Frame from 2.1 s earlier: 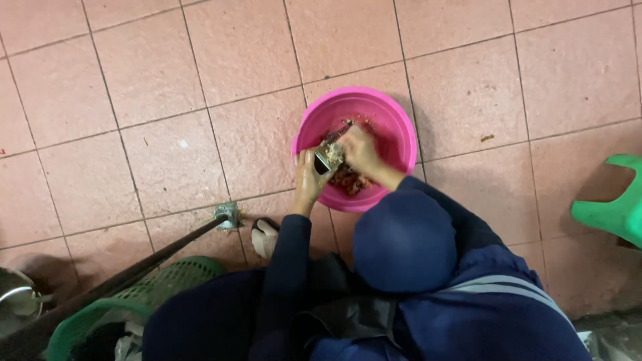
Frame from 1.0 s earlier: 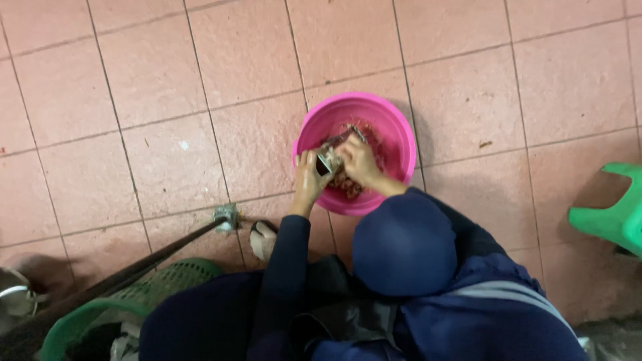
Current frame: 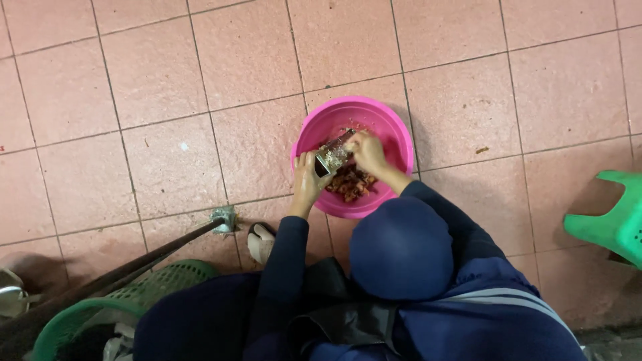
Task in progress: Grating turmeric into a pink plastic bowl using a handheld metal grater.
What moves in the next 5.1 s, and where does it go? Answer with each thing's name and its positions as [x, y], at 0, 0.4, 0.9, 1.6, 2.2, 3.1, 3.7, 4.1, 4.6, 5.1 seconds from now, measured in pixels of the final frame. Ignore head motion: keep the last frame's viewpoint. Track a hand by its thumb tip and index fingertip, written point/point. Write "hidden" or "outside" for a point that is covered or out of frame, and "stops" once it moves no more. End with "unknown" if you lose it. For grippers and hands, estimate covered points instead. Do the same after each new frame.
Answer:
metal box grater: [334, 154] [333, 156] [336, 154] [335, 152] [326, 137] [332, 142] [329, 146] [339, 149] [338, 160] [337, 160]
small turmeric stub: [350, 145] [334, 158] [357, 138] [350, 142] hidden hidden hidden hidden hidden hidden
turmeric root piece: hidden hidden hidden hidden hidden hidden [350, 185] [373, 139] [346, 151] [358, 147]
left hand: [336, 177]/[321, 152] [334, 178]/[322, 154] [336, 177]/[323, 152] [339, 172]/[324, 151] [323, 164]/[306, 136] [329, 168]/[314, 140] [329, 170]/[314, 144] [335, 175]/[324, 148] [336, 179]/[326, 152] [335, 182]/[325, 156]
right hand: [353, 145]/[347, 145] [333, 155]/[334, 157] [360, 137]/[358, 138] [350, 142]/[349, 143] [355, 169]/[356, 165] [377, 166]/[379, 168] [357, 192]/[349, 181] [359, 145]/[367, 125] [341, 153]/[337, 151] [355, 148]/[357, 147]

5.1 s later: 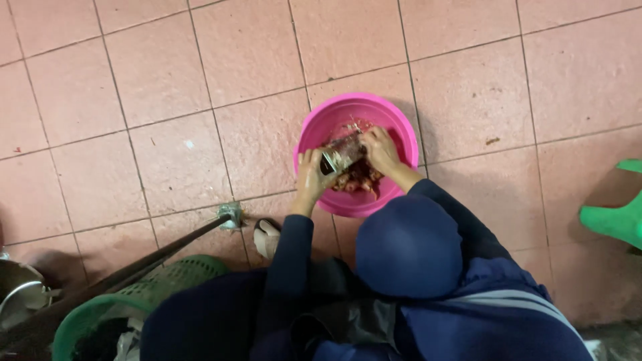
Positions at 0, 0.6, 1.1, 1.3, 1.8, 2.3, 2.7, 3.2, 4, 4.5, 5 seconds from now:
turmeric root piece: [363, 140] [360, 137] [344, 143] [353, 143] [358, 133] [349, 146] [342, 154] [361, 139] [364, 133] [352, 143] [343, 151]
left hand: [340, 177]/[329, 151] [337, 176]/[324, 152] [338, 175]/[326, 151] [337, 176]/[323, 152] [341, 175]/[328, 149] [349, 181]/[341, 154] [340, 176]/[328, 154] [337, 181]/[323, 158] [339, 177]/[325, 151] stops
right hand: [360, 141]/[362, 140] [359, 136]/[359, 137] [340, 140]/[337, 142] [354, 142]/[353, 143] [354, 131]/[352, 129] [349, 147]/[348, 148] [341, 153]/[338, 152] [360, 140]/[360, 139] [362, 133]/[359, 131] [354, 141]/[347, 138] [342, 149]/[337, 145]

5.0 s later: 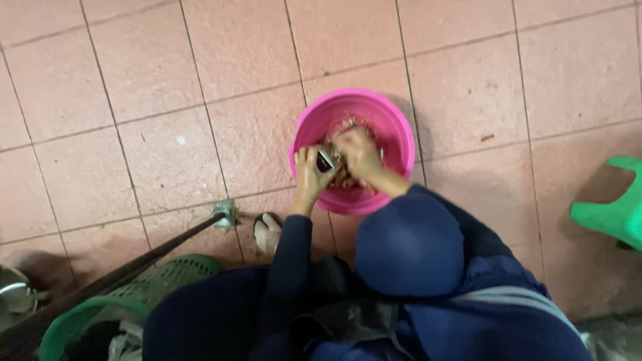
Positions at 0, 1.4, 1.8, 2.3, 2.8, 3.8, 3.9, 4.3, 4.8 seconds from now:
turmeric root piece: [340, 146] [346, 137] [359, 137] [348, 146] [345, 144] [341, 147] [357, 135] [355, 133] [348, 143]
right hand: [339, 144]/[334, 141] [348, 140]/[340, 133] [353, 143]/[356, 130] [344, 143]/[343, 141] [344, 141]/[343, 142] [338, 147]/[337, 143] [352, 133]/[353, 129] [350, 133]/[351, 130] [342, 149]/[341, 144]

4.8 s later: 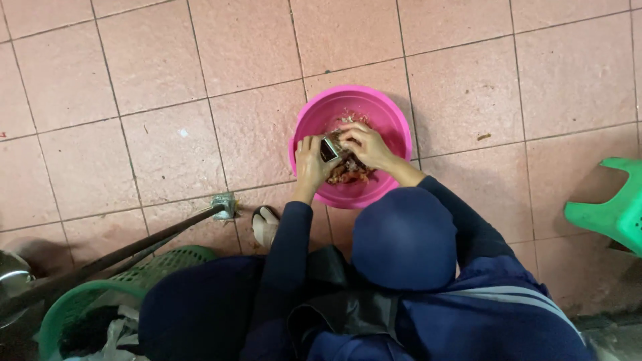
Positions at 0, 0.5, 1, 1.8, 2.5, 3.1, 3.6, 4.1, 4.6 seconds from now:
metal box grater: [338, 144] [332, 144] [331, 144] [331, 145] [334, 145] [333, 146] [332, 143] [328, 148] [325, 146]
turmeric root piece: [345, 139] [348, 132] [347, 133] [343, 137] [356, 127] [353, 133] [351, 130] [338, 137] [338, 131]
left hand: [340, 163]/[325, 138] [335, 163]/[317, 140] [335, 164]/[314, 144] [334, 166]/[318, 146] [330, 166]/[317, 146] [331, 167]/[318, 145] [332, 165]/[316, 144] stops
right hand: [340, 145]/[339, 140] [347, 139]/[345, 127] [342, 133]/[340, 134] [341, 136]/[340, 139] [354, 126]/[355, 127] [348, 133]/[347, 132] [347, 131]/[348, 125] [335, 134]/[333, 138] [334, 128]/[335, 129]

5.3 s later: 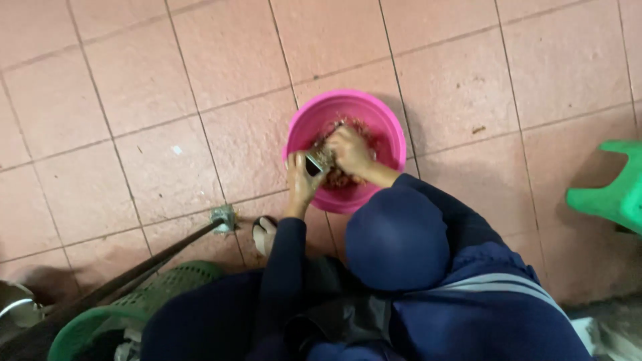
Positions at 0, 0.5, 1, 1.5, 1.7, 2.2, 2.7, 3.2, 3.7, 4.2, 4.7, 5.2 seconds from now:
turmeric root piece: [332, 146] [346, 133] [329, 149] [348, 129] [351, 127] [347, 138] [327, 150] [342, 137] [345, 127] [333, 145] [329, 150] [337, 140]
left hand: [328, 173]/[309, 154] [327, 174]/[311, 157] [326, 172]/[312, 152] [331, 170]/[313, 150] [331, 172]/[314, 148] [330, 171]/[312, 152] [329, 171]/[312, 153] [326, 173]/[310, 155] [329, 169]/[310, 148] [332, 166]/[313, 147] [326, 170]/[312, 145] [344, 166]/[322, 123]
right hand: [330, 146]/[328, 148] [345, 136]/[346, 135] [323, 149]/[325, 154] [346, 129]/[347, 131] [349, 123]/[346, 124] [348, 135]/[340, 136] [329, 150]/[324, 152] [341, 136]/[335, 137] [345, 129]/[339, 121] [331, 144]/[326, 145] [327, 154]/[322, 152] [337, 141]/[332, 138]

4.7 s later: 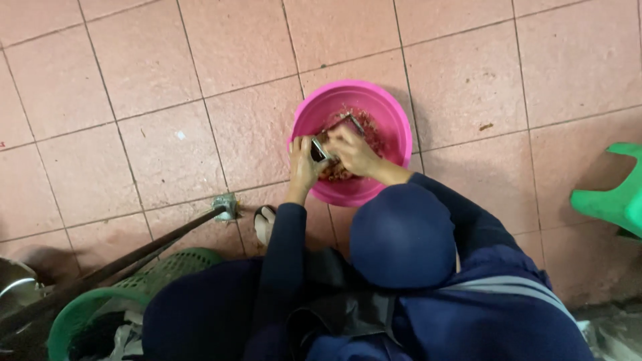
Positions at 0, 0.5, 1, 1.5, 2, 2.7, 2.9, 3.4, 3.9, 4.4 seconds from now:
metal box grater: [332, 139] [324, 146] [316, 150] [328, 144] [332, 140] [329, 144] stops
turmeric root piece: [332, 144] [341, 135] [347, 133] [357, 137] [331, 146] [334, 142] [347, 127] [334, 135] [353, 122] [337, 142]
left hand: [328, 164]/[315, 139] [346, 161]/[326, 117] [342, 153]/[330, 118] [324, 168]/[300, 132] [334, 163]/[314, 140] [338, 165]/[314, 146] [334, 165]/[312, 147] [340, 162]/[318, 141] [344, 163]/[322, 142] [342, 164]/[319, 146]
right hand: [330, 148]/[325, 146] [341, 135]/[336, 132] [347, 139]/[339, 144] [355, 141]/[352, 134] [328, 149]/[327, 147] [332, 138]/[329, 140] [342, 128]/[342, 127] [333, 138]/[326, 130] [354, 124]/[345, 120] [336, 139]/[330, 144]

